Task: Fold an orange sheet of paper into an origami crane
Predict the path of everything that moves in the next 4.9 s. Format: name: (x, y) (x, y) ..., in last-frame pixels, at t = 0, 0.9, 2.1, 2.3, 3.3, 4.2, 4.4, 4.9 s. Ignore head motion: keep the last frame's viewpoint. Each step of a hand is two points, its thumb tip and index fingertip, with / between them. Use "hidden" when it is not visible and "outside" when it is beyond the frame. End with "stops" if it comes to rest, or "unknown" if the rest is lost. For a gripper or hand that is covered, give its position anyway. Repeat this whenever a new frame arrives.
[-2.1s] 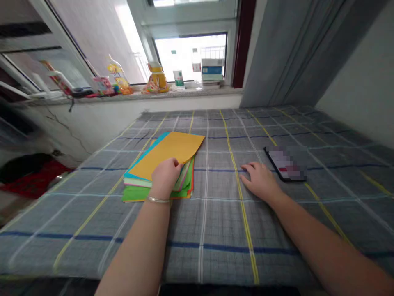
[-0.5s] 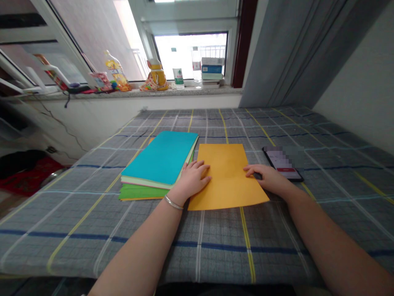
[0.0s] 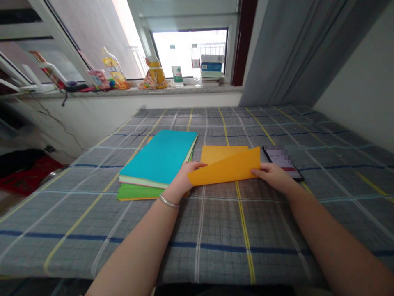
orange sheet of paper: (226, 165) (229, 161) (230, 175) (230, 175) (231, 178) (230, 179) (230, 179) (226, 171)
left hand: (209, 171)/(210, 168) (203, 159)/(202, 166) (205, 166)/(195, 153) (208, 168)/(202, 156) (205, 163)/(205, 157) (204, 163)/(205, 157) (204, 163)/(205, 159) (202, 159)/(205, 156)
right hand: (250, 171)/(246, 172) (250, 162)/(253, 169) (250, 173)/(247, 162) (249, 170)/(248, 163) (252, 163)/(253, 155) (250, 163)/(249, 157) (249, 164)/(247, 158) (246, 158)/(244, 156)

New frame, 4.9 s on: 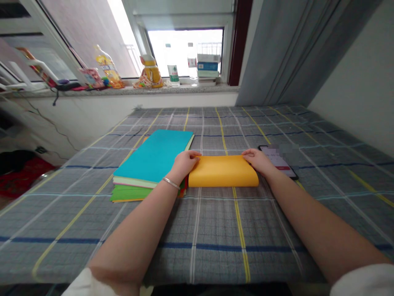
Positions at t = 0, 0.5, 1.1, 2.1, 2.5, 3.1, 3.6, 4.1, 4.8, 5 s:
left hand: (198, 159)/(201, 156) (201, 158)/(203, 156) (208, 160)/(207, 162) (221, 170)/(220, 160) (232, 179)/(223, 161) (230, 177)/(232, 165) (242, 188)/(232, 166) (252, 187)/(235, 164) (249, 188)/(234, 161) (232, 188)/(223, 165)

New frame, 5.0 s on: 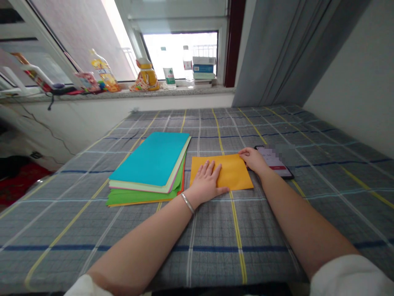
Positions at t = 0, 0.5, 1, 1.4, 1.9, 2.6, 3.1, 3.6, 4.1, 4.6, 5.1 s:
orange sheet of paper: (220, 173) (221, 173) (219, 169) (219, 165) (219, 165) (218, 164) (216, 162) (214, 161) (215, 162) (221, 163) (222, 163)
left hand: (229, 189)/(220, 166) (213, 192)/(221, 180) (219, 186)/(218, 184) (217, 180)/(215, 180) (219, 179)/(217, 181) (216, 175)/(214, 179) (211, 173)/(210, 177) (210, 172)/(210, 174) (214, 175)/(215, 177) (212, 176)/(212, 177) (207, 176)/(209, 175)
right hand: (241, 156)/(238, 155) (241, 156)/(238, 154) (234, 166)/(232, 166) (223, 180)/(221, 179) (223, 177)/(224, 179) (235, 173)/(232, 172) (246, 170)/(244, 169) (239, 167)/(237, 167) (229, 174)/(228, 176) (232, 177)/(231, 179) (236, 176)/(234, 176)

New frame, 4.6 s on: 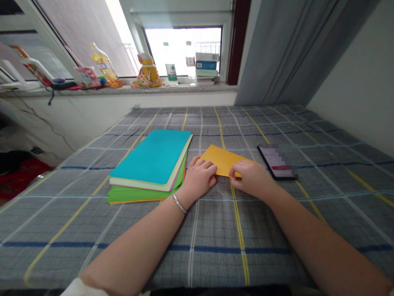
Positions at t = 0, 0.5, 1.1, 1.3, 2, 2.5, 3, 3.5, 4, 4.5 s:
orange sheet of paper: (223, 162) (224, 162) (225, 162) (224, 162) (227, 161) (228, 160) (227, 162) (229, 162) (224, 169) (226, 173)
left hand: (213, 175)/(213, 175) (208, 175)/(210, 174) (213, 173)/(213, 174) (214, 175)/(214, 176) (205, 170)/(205, 171) (197, 169)/(197, 171) (199, 163)/(202, 159) (202, 167)/(205, 165) (208, 165)/(212, 163) (217, 172)/(219, 171)
right hand: (234, 176)/(233, 178) (238, 175)/(236, 176) (240, 174)/(238, 175) (237, 174)/(235, 175) (245, 170)/(242, 171) (250, 168)/(248, 169) (243, 178)/(239, 177) (257, 175)/(249, 174) (230, 178)/(227, 176) (224, 169)/(225, 168)

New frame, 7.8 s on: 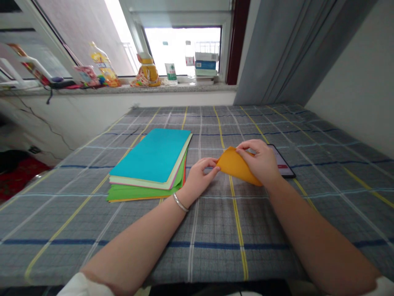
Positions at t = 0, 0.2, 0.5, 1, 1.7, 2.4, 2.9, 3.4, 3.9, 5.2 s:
orange sheet of paper: (238, 165) (238, 164) (236, 165) (226, 172) (224, 169) (223, 171) (222, 172) stops
left hand: (219, 168)/(218, 169) (217, 167)/(217, 168) (216, 166)/(215, 165) (216, 165)/(217, 165) (209, 159)/(210, 160) (202, 159)/(205, 158) (202, 164)/(207, 164) (208, 168)/(214, 168) (216, 173)/(212, 171) (225, 181)/(214, 162)
right hand: (239, 149)/(238, 151) (241, 148)/(240, 150) (237, 152)/(235, 154) (225, 162)/(224, 165) (229, 162)/(229, 159) (234, 160)/(233, 158) (232, 162)/(230, 162) (232, 163)/(230, 163) (232, 163)/(230, 163) (224, 178)/(224, 179)

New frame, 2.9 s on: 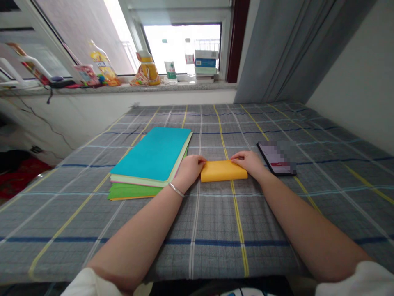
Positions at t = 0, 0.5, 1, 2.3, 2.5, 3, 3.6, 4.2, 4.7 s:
left hand: (202, 163)/(207, 163) (208, 166)/(215, 166) (216, 171)/(212, 170) (226, 179)/(215, 161) (225, 180)/(215, 161) (223, 186)/(214, 160) (214, 187)/(211, 161) (202, 190)/(209, 164) (209, 193)/(212, 167)
right hand: (233, 161)/(231, 161) (233, 161)/(230, 161) (233, 162)/(230, 162) (225, 176)/(225, 177) (224, 178)/(225, 179) (221, 184)/(227, 180) (223, 187)/(231, 178) (240, 187)/(245, 176) (245, 184)/(243, 177)

